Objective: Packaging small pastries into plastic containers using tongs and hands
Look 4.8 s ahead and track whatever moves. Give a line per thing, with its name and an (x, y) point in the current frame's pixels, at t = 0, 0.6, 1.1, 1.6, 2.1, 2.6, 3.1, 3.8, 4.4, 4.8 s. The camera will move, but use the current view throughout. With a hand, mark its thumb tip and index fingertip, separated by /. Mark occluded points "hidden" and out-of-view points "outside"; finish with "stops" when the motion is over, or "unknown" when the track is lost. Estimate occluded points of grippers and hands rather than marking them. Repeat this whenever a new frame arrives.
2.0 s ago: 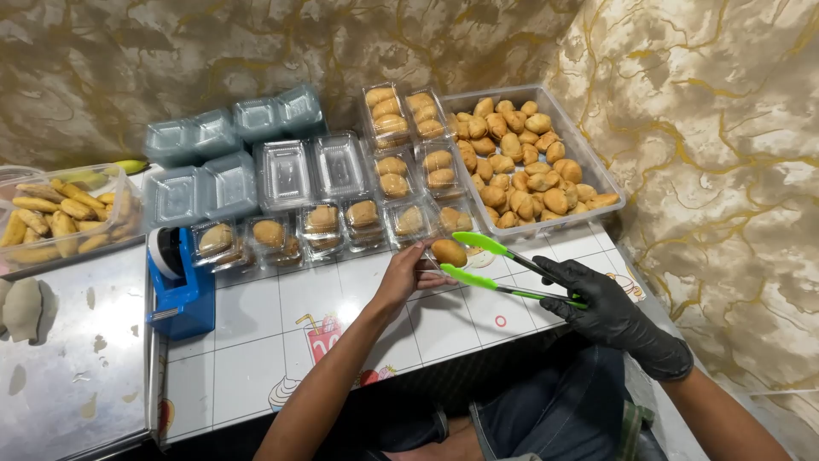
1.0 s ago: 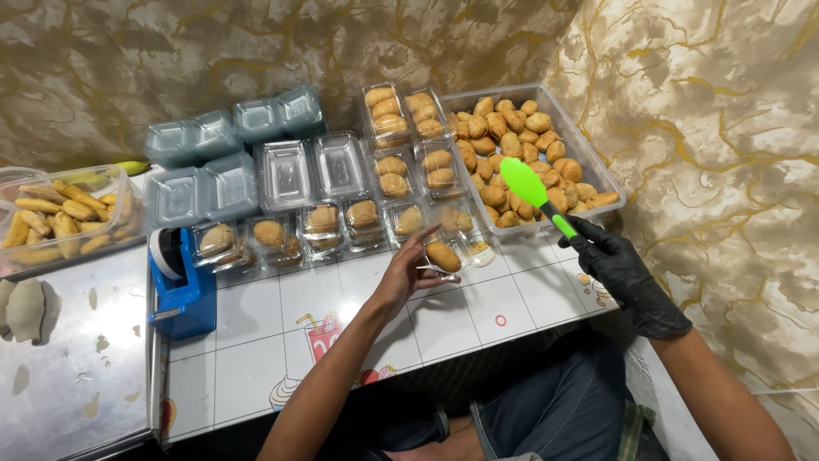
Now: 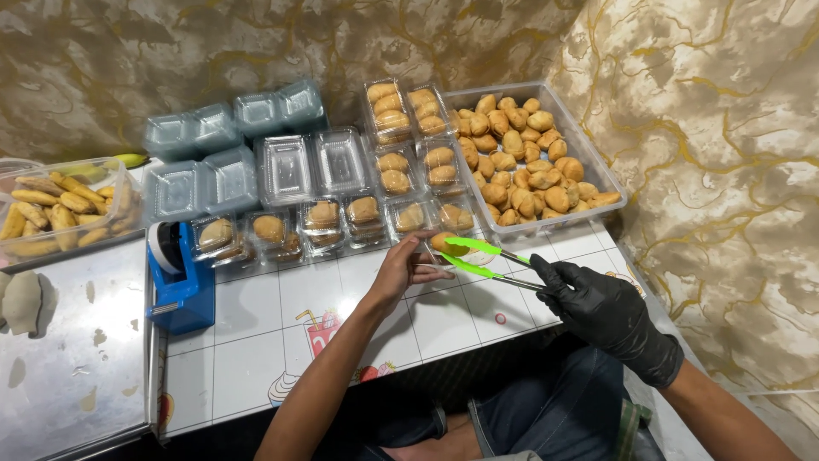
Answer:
green-tipped tongs: (507, 266) (515, 273) (512, 267) (567, 162) (562, 155) (563, 168) stops
golden oval pastry: (447, 243) (444, 254) (441, 252) (442, 249) (432, 248) (420, 259) (403, 217) (418, 230) (424, 233) (438, 223)
small clear clamshell container: (436, 252) (436, 254) (437, 253) (439, 248) (430, 247) (419, 257) (402, 217) (416, 229) (420, 232) (436, 223)
left hand: (415, 241)/(437, 230) (416, 241)/(436, 234) (418, 242)/(432, 223) (417, 241)/(436, 228) (418, 244)/(421, 222) (413, 240)/(421, 226) (383, 228)/(388, 232) (393, 241)/(403, 250) (391, 243)/(401, 251) (179, 306)/(180, 300)
right hand: (548, 295)/(537, 268) (555, 306)/(548, 262) (550, 289)/(545, 258) (573, 182)/(586, 170) (559, 171)/(592, 149) (421, 257)/(419, 237) (403, 220)/(402, 191) (412, 228)/(411, 192) (421, 228)/(414, 207) (438, 210)/(422, 192)

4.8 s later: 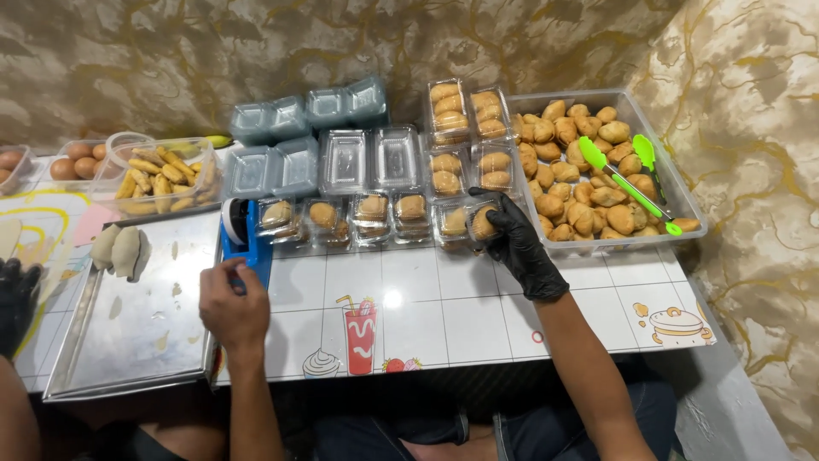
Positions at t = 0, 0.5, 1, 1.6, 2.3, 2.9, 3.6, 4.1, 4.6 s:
left hand: (240, 270)/(242, 265) (226, 266)/(226, 268) (213, 276)/(218, 277) (229, 288)/(237, 286) (427, 231)/(432, 226) (433, 234)/(436, 209) (439, 239)/(436, 214) (446, 239)/(440, 214) (433, 236)/(434, 220)
right hand: (486, 209)/(473, 190) (481, 215)/(473, 196) (480, 218)/(470, 196) (475, 222)/(466, 201) (478, 218)/(481, 185) (474, 219)/(474, 182) (468, 222)/(468, 187) (468, 225)/(468, 190) (474, 221)/(475, 186)

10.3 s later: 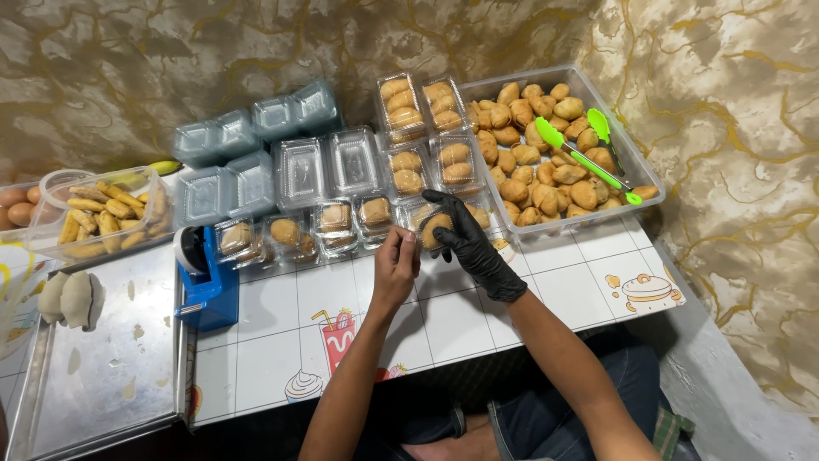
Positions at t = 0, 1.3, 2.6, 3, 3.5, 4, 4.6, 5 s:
golden oval pastry: (436, 230) (468, 211) (467, 208) stops
small clear clamshell container: (434, 229) (468, 214) (468, 210) stops
left hand: (408, 233)/(419, 250) (430, 240)/(431, 239) (424, 246)/(424, 238) (407, 251)/(411, 266) (406, 243)/(407, 264) (404, 246)/(408, 258) (312, 131)/(310, 115) (316, 113)/(315, 105)
right hand: (431, 230)/(426, 192) (479, 207)/(483, 175) (462, 221)/(470, 195) (463, 213)/(469, 198) (463, 213)/(464, 202) (462, 212)/(466, 202) (453, 215)/(451, 204) (448, 217)/(444, 203)

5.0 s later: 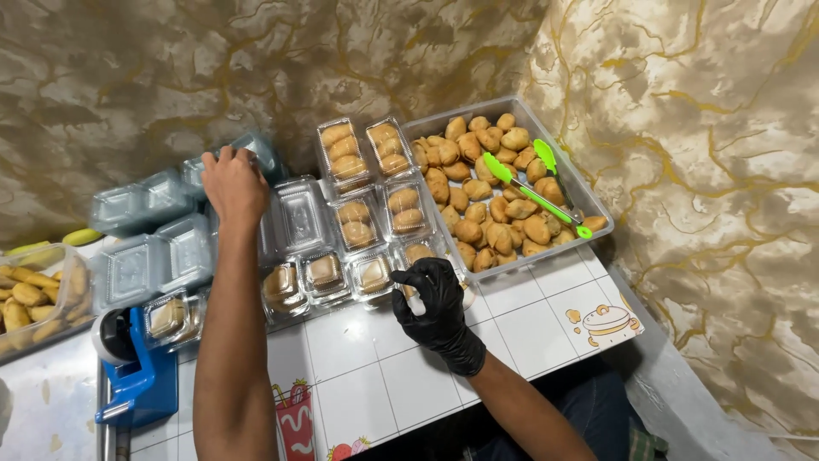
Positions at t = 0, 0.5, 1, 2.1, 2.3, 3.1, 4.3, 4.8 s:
green-tipped tongs: (541, 188) (541, 188) (541, 188) (541, 188) (541, 188) (543, 173) (528, 168) (547, 173)
small clear clamshell container: (228, 159) (225, 159) (236, 141) (377, 296) (361, 297) stops
left hand: (252, 170)/(251, 163) (252, 172)/(244, 166) (246, 162)/(254, 165) (366, 307)/(380, 282) (347, 297)/(362, 277) (350, 297)/(368, 279) (349, 296)/(367, 278) (344, 291)/(364, 277)
right hand: (397, 288)/(391, 273) (396, 290)/(392, 275) (408, 283)/(404, 268) (405, 288)/(398, 277) (427, 279)/(430, 257) (549, 193)/(571, 202) (536, 182)/(546, 166) (569, 181)/(566, 188)

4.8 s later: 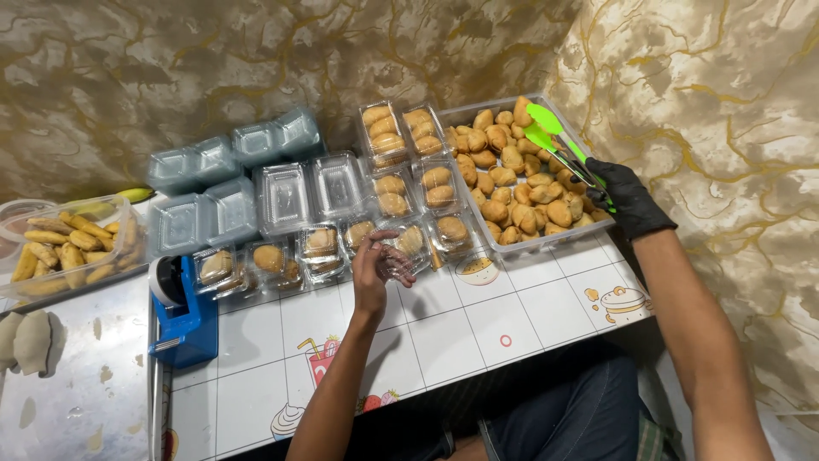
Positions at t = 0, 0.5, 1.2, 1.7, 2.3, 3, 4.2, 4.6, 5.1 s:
green-tipped tongs: (567, 155) (497, 244) (487, 264) (483, 263) (563, 184) (554, 192) stops
small clear clamshell container: (395, 254) (406, 249) (410, 255) (409, 257) (410, 255) (400, 259) (414, 244) stops
golden oval pastry: (522, 111) (423, 218) (414, 256) (410, 258) (412, 254) (402, 261) (414, 243) stops
left hand: (378, 247)/(396, 237) (385, 243)/(403, 231) (387, 242)/(412, 231) (390, 241)/(416, 227) (386, 243)/(404, 232) (389, 254)/(393, 238) (396, 247)/(396, 247) stops
right hand: (587, 163)/(584, 170) (535, 267)/(527, 241) (528, 286)/(518, 251) (524, 279)/(516, 250) (567, 201)/(589, 184) (412, 254)/(402, 230) (415, 229)/(414, 205) (411, 233)/(411, 206) (407, 239)/(414, 208)

